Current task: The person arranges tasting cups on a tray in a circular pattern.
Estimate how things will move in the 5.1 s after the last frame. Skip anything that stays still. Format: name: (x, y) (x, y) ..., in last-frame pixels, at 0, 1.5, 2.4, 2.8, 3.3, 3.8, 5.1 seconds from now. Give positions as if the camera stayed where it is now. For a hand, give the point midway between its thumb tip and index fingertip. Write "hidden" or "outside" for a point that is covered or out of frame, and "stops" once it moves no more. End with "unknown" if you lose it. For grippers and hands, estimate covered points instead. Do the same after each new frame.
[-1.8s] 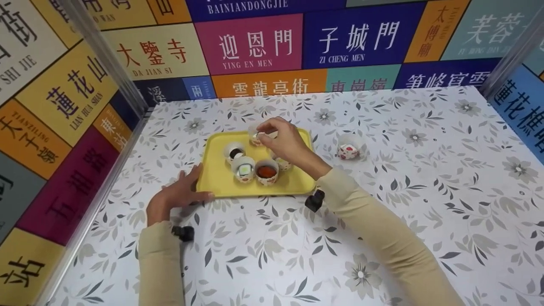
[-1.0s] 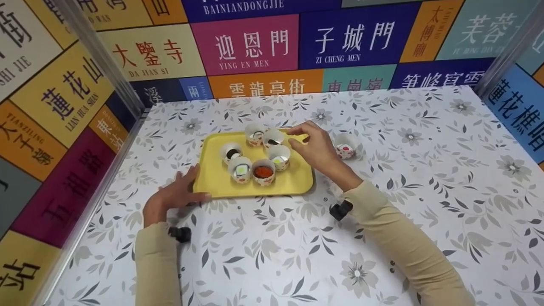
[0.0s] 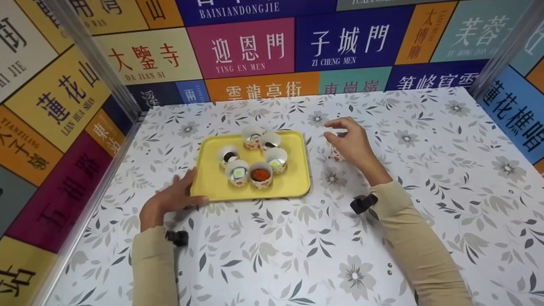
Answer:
small patterned paper cup with a red item inside: (337, 150) (342, 147) (343, 147) (339, 147) (330, 148) (319, 151) (276, 140)
right hand: (330, 126) (342, 140) (342, 140) (339, 140) (330, 142) (319, 144) (279, 133)

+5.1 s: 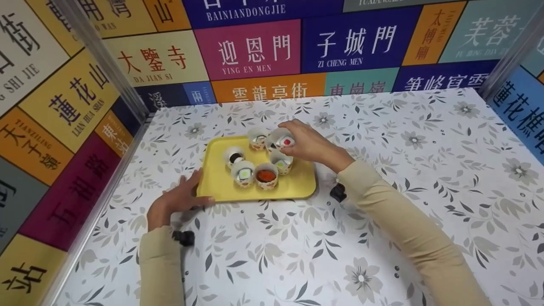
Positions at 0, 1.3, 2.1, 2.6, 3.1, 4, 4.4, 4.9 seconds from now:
small patterned paper cup with a red item inside: (282, 141) (241, 130) (235, 134) (235, 132) (232, 130) (236, 140) (237, 140) (240, 141)
right hand: (285, 135) (243, 125) (240, 128) (239, 127) (236, 126) (247, 139) (250, 143) (251, 127)

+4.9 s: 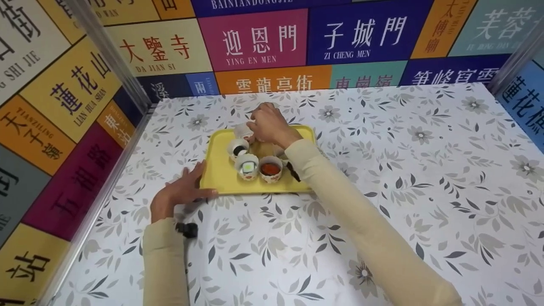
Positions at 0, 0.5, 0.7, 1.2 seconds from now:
right hand: (255, 119) (269, 129) (269, 134) (268, 128)

